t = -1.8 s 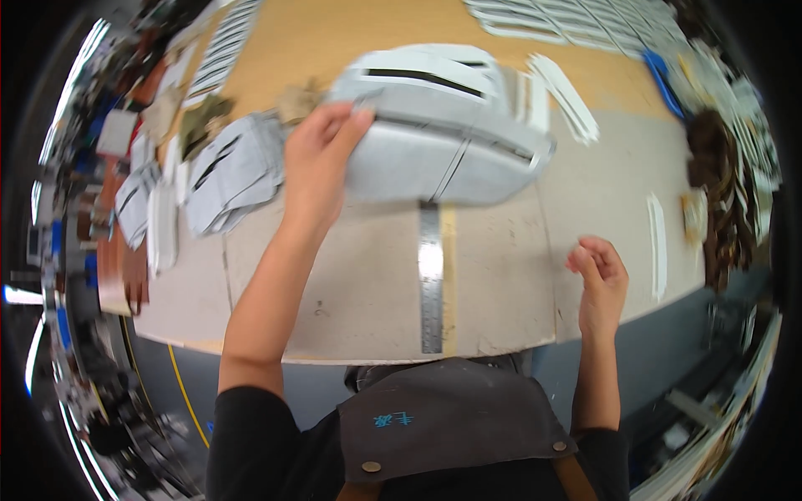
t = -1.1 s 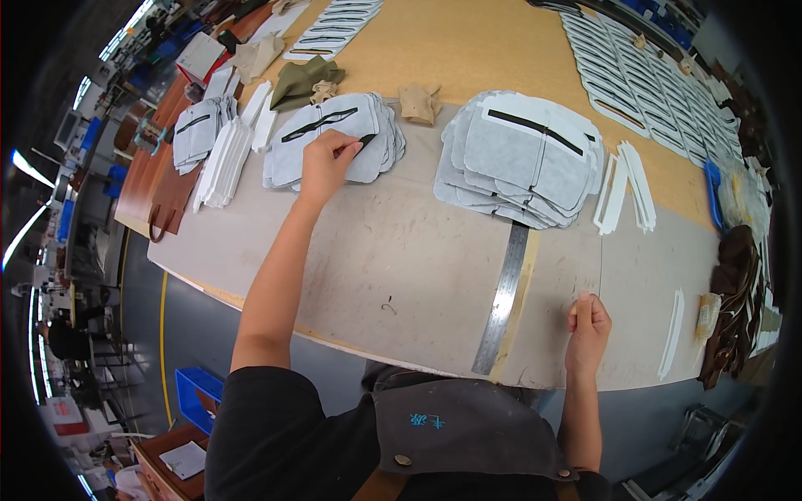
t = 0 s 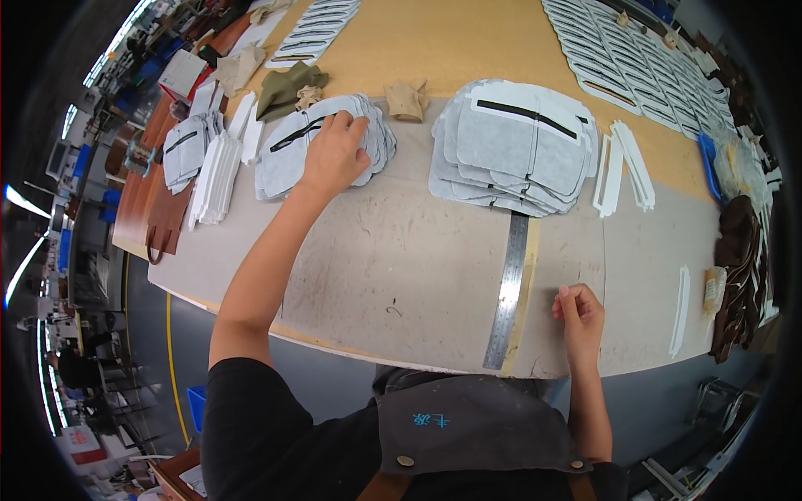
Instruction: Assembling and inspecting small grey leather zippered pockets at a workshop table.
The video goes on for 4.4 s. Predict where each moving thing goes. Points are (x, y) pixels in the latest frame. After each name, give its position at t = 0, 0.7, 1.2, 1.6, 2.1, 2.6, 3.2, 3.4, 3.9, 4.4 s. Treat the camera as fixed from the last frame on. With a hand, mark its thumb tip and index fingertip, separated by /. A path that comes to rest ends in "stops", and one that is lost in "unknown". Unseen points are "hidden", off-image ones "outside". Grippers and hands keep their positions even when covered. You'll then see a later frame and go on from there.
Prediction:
grey zippered pocket panel: (303, 150) (305, 148) (416, 189) (507, 310) (512, 312) (515, 313) (514, 313) (508, 315) stops
left hand: (359, 151)/(364, 127) (348, 134)/(351, 118) (432, 237)/(436, 222) (477, 275)/(483, 249) (447, 258)/(443, 267) (460, 253)/(451, 259) (462, 278)/(447, 285) (454, 280)/(437, 287) (450, 299)/(428, 303) (480, 339)/(493, 283)
right hand: (563, 286)/(557, 302) (560, 287)/(556, 302) (574, 266)/(543, 256) (557, 272)/(533, 264) (567, 291)/(564, 317) (572, 296)/(571, 325) (532, 318)/(556, 278) (498, 332)/(518, 285) (506, 330)/(518, 287) (503, 337)/(516, 291)

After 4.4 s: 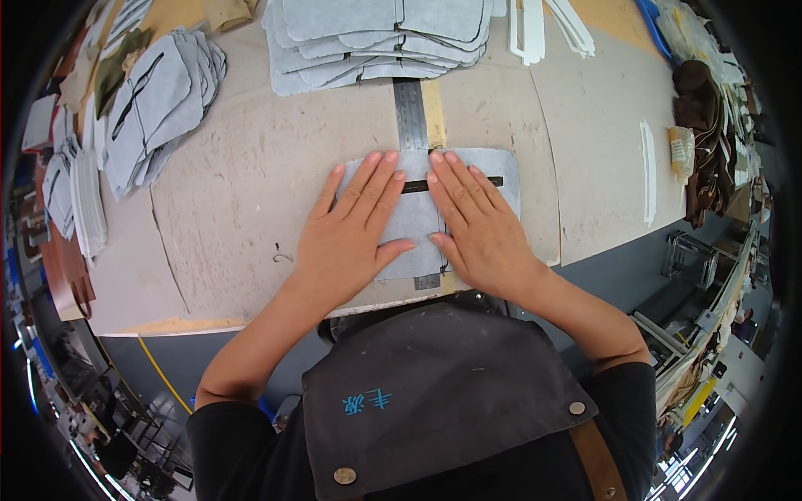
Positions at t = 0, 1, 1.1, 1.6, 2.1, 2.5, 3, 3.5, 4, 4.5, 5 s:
white slotted reinforcement strip: (649, 172) (649, 172) (649, 172) (649, 172) (649, 172) (645, 168) (647, 171) (645, 164) (657, 202) (506, 219) (429, 180)
left hand: (407, 247)/(400, 175) (444, 257)/(441, 172) (439, 260)/(437, 172) (469, 227)/(502, 161) (617, 219)/(629, 205) (613, 226)/(626, 209) (612, 219)/(626, 203) (619, 202)/(623, 197) (628, 174)/(628, 169) (396, 212)/(392, 214) (339, 181)/(327, 185)
right hand: (435, 237)/(432, 178) (475, 228)/(496, 163) unknown

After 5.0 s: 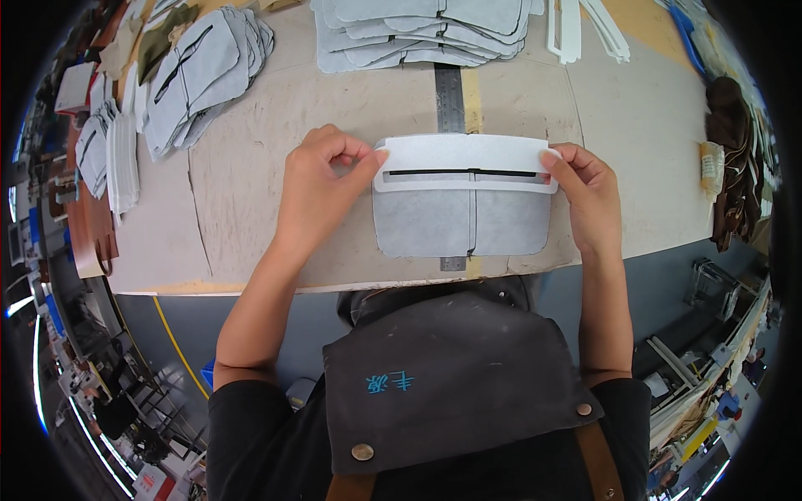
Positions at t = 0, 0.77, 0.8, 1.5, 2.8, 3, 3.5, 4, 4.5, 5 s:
left hand: (378, 158)/(366, 162) (389, 162)/(377, 165) (389, 162)/(377, 165) (394, 157)/(379, 165) (383, 186)/(382, 181) (382, 185)/(384, 180) (370, 183)/(373, 177) unknown
right hand: (538, 156)/(536, 161) (546, 158)/(545, 163) (546, 158)/(546, 163) (546, 152)/(545, 156) (542, 150)/(543, 158) (552, 156)/(551, 162) (542, 162)/(547, 164) (540, 163)/(546, 166) (548, 162)/(553, 160) (547, 199)/(543, 181)

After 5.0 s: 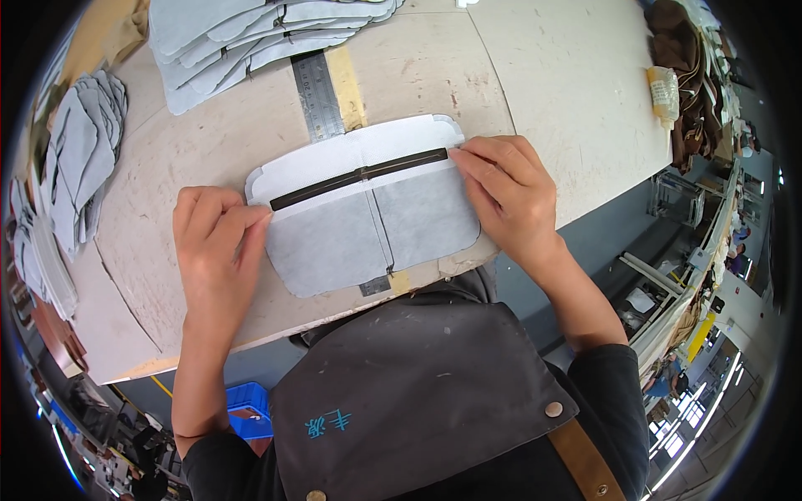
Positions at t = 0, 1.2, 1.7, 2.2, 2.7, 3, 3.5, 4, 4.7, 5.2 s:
left hand: (257, 221)/(255, 214) (278, 231)/(278, 217) (264, 231)/(266, 220) (358, 209)/(361, 191) (404, 186)/(402, 175) (402, 187)/(401, 174) (298, 219)/(291, 206) (299, 219)/(292, 211) (297, 215)/(295, 207) (323, 213)/(319, 201)
right hand: (470, 171)/(460, 154) (489, 177)/(472, 152) (471, 183)/(462, 163) (465, 186)/(454, 161) (465, 193)/(445, 166) (459, 205)/(441, 173) (453, 173)/(448, 161) (409, 198)/(393, 186) (408, 197)/(392, 179) (413, 208)/(386, 184)

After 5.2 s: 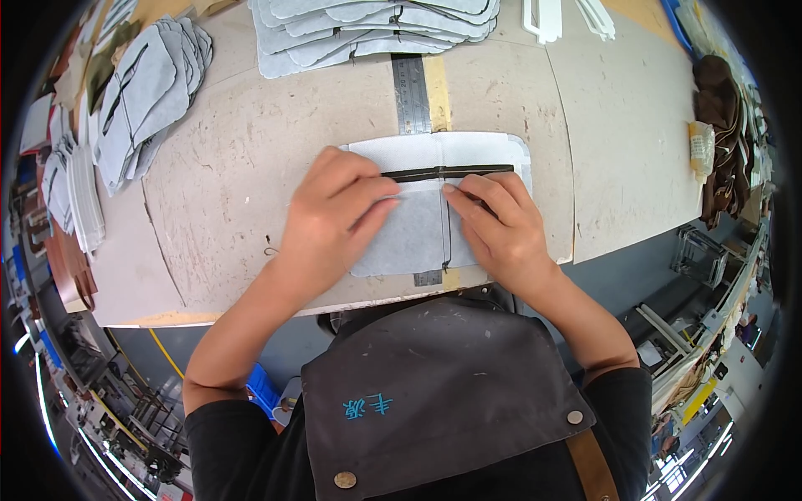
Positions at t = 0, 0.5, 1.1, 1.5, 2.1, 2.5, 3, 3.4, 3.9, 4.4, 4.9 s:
white slotted reinforcement strip: (434, 159) (428, 160) (423, 162) (424, 165) (435, 163) (435, 176) (441, 166) (437, 162) (430, 158) stops
left hand: (390, 203)/(391, 191) (400, 204)/(409, 186) (347, 234)/(362, 209) (346, 227)/(358, 213) (414, 177)/(422, 139) (422, 177)/(423, 158) (437, 166)/(437, 154) (471, 149)/(458, 138) (478, 136)/(451, 131) (475, 137)/(448, 132) (438, 134)/(416, 125)
right hand: (469, 216)/(452, 189) (475, 226)/(462, 197) (520, 222)/(508, 197) (515, 221)/(509, 193) (498, 158)/(495, 129) (457, 136)/(451, 129) (467, 137)/(456, 122) (502, 196)/(497, 179) (496, 204)/(486, 175) (497, 205)/(487, 175) (492, 202)/(468, 166)

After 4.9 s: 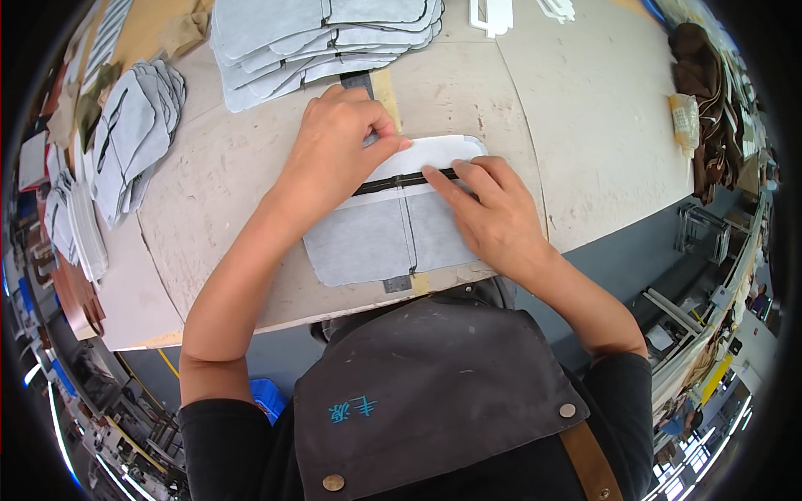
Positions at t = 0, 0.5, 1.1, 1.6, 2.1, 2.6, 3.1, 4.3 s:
left hand: (399, 143)/(377, 137) (401, 143)/(383, 142) (398, 143)/(382, 139) (344, 158)/(334, 148) (354, 153)/(339, 152) (354, 174)/(349, 164) (381, 233)/(388, 168) (310, 237)/(319, 208)
right hand: (463, 203)/(431, 170) (462, 206)/(431, 176) (461, 207)/(431, 174) (425, 214)/(392, 187) (420, 212)/(387, 187) (413, 207)/(374, 179) (429, 207)/(405, 165) (452, 201)/(430, 161)

